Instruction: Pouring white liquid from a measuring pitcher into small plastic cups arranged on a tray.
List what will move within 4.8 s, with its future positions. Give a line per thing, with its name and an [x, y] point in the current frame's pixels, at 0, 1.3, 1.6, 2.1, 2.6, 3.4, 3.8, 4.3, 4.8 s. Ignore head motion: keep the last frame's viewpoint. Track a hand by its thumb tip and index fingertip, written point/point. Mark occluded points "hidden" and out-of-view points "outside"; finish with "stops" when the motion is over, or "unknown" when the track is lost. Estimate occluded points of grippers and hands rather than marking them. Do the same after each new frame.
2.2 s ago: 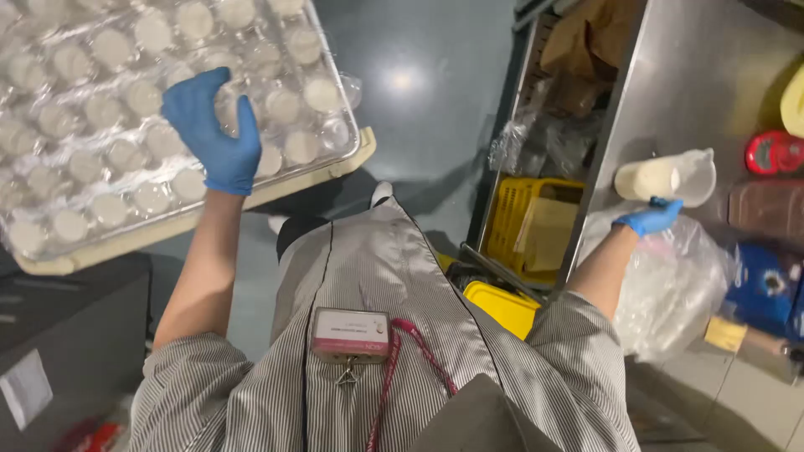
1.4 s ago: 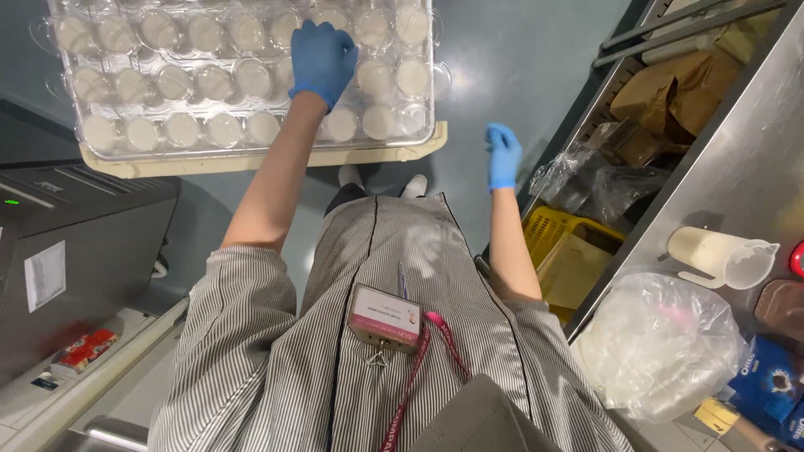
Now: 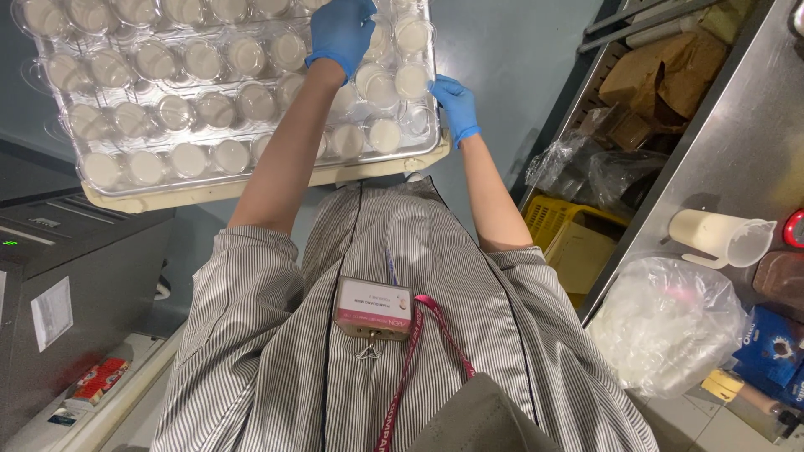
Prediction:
left hand: [371, 21]/[370, 12] [375, 82]/[382, 75] [375, 90]/[379, 67] [361, 158]/[330, 121] [364, 160]/[332, 123] [365, 160]/[334, 123] [409, 120]/[407, 90] [404, 89]/[400, 81] [399, 88]/[400, 73]
right hand: [430, 85]/[429, 82] [425, 121]/[426, 113] [425, 120]/[427, 112] [422, 119]/[422, 114] [430, 118]/[431, 111] [426, 123]/[428, 118] [429, 129]/[428, 119] [422, 130]/[423, 118] [419, 128]/[418, 115]

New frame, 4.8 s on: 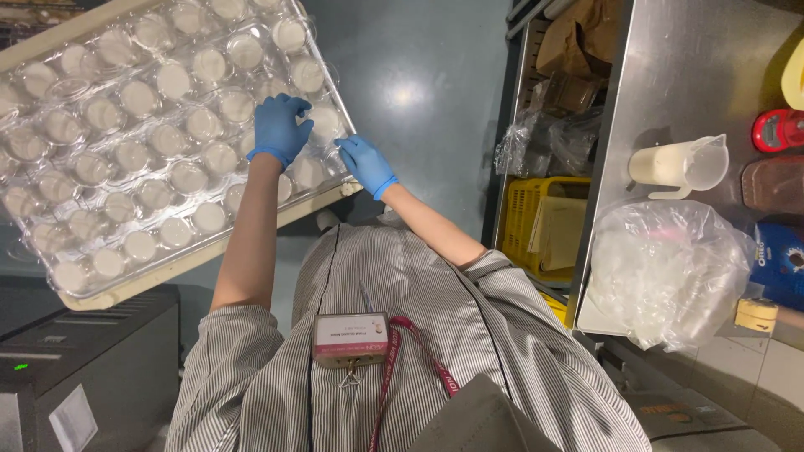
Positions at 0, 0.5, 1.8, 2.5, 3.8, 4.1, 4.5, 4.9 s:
clear plastic measuring pitcher: [678, 164] [678, 164] [526, 145] [393, 157] [377, 165] stops
left hand: [310, 123]/[308, 109] [310, 118]/[310, 114] [316, 104]/[320, 102] [321, 99]/[327, 101] stops
right hand: [341, 152]/[336, 141] [504, 138]/[515, 126] [551, 172]/[550, 168] [426, 175]/[430, 162] [396, 173]/[405, 164] stops

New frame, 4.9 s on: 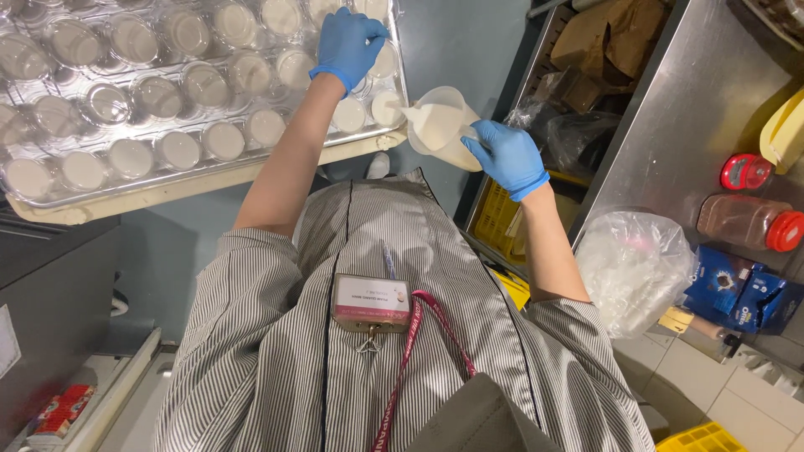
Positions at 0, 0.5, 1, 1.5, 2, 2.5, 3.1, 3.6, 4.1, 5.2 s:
clear plastic measuring pitcher: [445, 126] [441, 118] [473, 94] [270, 148] outside outside outside outside outside hidden
beige wheeled tray rack: [207, 126] [207, 126] [207, 126] [207, 126] [207, 126] [207, 126] [207, 126] [192, 140] [164, 128] [159, 176]
left hand: [380, 36]/[385, 37] [377, 35]/[383, 34] [340, 48]/[329, 25] [174, 276]/[178, 280] [90, 433]/[112, 429] outside outside [60, 189]/[95, 177] [92, 203]/[103, 188] [186, 144]/[201, 144]
right hand: [465, 140]/[474, 130] [472, 138]/[481, 130] [519, 115]/[519, 106] [343, 147]/[342, 133] outside outside outside [237, 167]/[267, 161] [254, 163]/[286, 159] [293, 235]/[284, 225]

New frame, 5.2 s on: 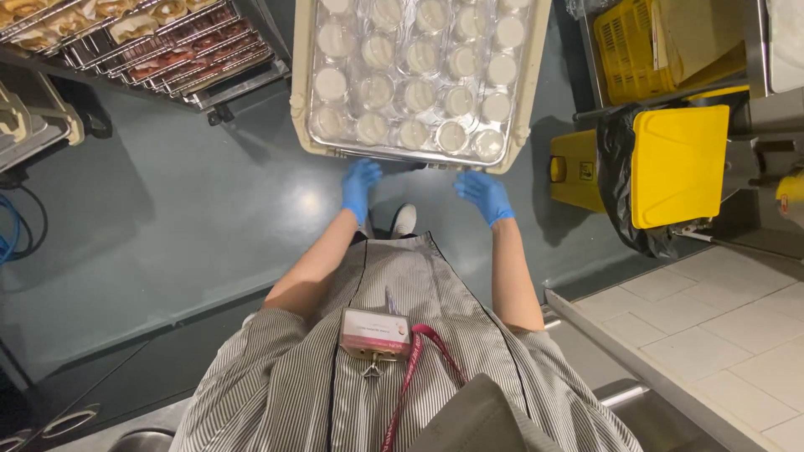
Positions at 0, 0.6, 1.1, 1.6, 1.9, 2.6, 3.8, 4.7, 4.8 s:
metal tray of plastic-wrapped cups: [421, 63] [431, 76] [430, 77] [436, 72] [434, 78] [448, 99] [458, 64] [459, 89] [457, 98]
left hand: [362, 162]/[370, 158] [325, 141]/[342, 133] [321, 124]/[342, 117] [326, 117]/[350, 112] [325, 140]/[346, 136] [349, 177]/[368, 174] [353, 108]/[368, 100] [349, 96]/[373, 97] [352, 89]/[372, 88]
right hand: [479, 172]/[465, 172] [496, 151]/[488, 148] [496, 144]/[486, 141] [504, 147]/[495, 142] [498, 174]/[488, 169] [521, 190]/[515, 192] [528, 152]/[526, 145] [523, 188]/[521, 179] [521, 199]/[519, 192]

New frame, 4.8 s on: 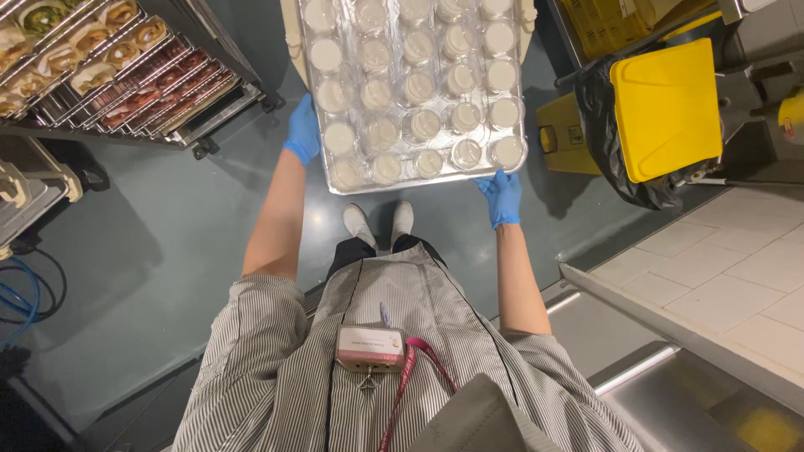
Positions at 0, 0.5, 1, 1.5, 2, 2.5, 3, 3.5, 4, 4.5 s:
metal tray of plastic-wrapped cups: [415, 82] [424, 88] [431, 101] [447, 161] [463, 234] [460, 257] [432, 244] [429, 220] [431, 191] [411, 150]
left hand: [309, 93]/[329, 88] [323, 116]/[337, 116] [331, 151]/[346, 149] [356, 226]/[369, 222] [382, 302]/[394, 294] [389, 334]/[400, 329] [378, 320]/[385, 314] [369, 280]/[377, 279] [365, 245]/[372, 244] [344, 192]/[354, 191]
right hand: [499, 169]/[497, 163] [556, 128]/[540, 125] [558, 116]/[518, 116] [577, 184]/[533, 179] [593, 246]/[549, 239] [583, 269]/[544, 264] [541, 256]/[513, 252] [525, 240]/[502, 237] [520, 219]/[497, 217] [497, 167]/[477, 168]

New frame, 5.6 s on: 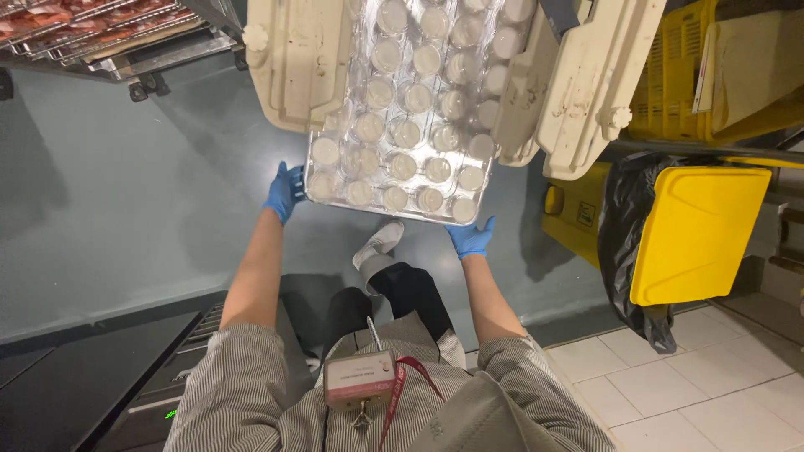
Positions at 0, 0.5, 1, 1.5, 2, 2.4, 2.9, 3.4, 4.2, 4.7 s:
metal tray of plastic-wrapped cups: [417, 94] [431, 61] [440, 34] [451, 21] [457, 19] [456, 40] [438, 53] [438, 53] [438, 53] hidden
beige wheeled tray rack: [452, 75] [452, 75] [452, 75] [452, 75] [452, 75] [452, 75] [452, 75] [476, 62] [301, 88] hidden
left hand: [283, 159]/[308, 165] [310, 148]/[339, 147] [359, 127]/[345, 100] [352, 93]/[344, 70] [290, 42]/[289, 28] [334, 68]/[339, 63] [310, 153]/[321, 151] [245, 249]/[255, 243] [59, 339]/[68, 327] outside
right hand: [495, 213]/[465, 197] [513, 176]/[480, 159] [504, 155]/[482, 141] [508, 145]/[484, 134] [503, 145]/[482, 136] [498, 182]/[483, 176] [639, 163]/[635, 142] [586, 129]/[612, 115] [223, 151]/[241, 133] outside

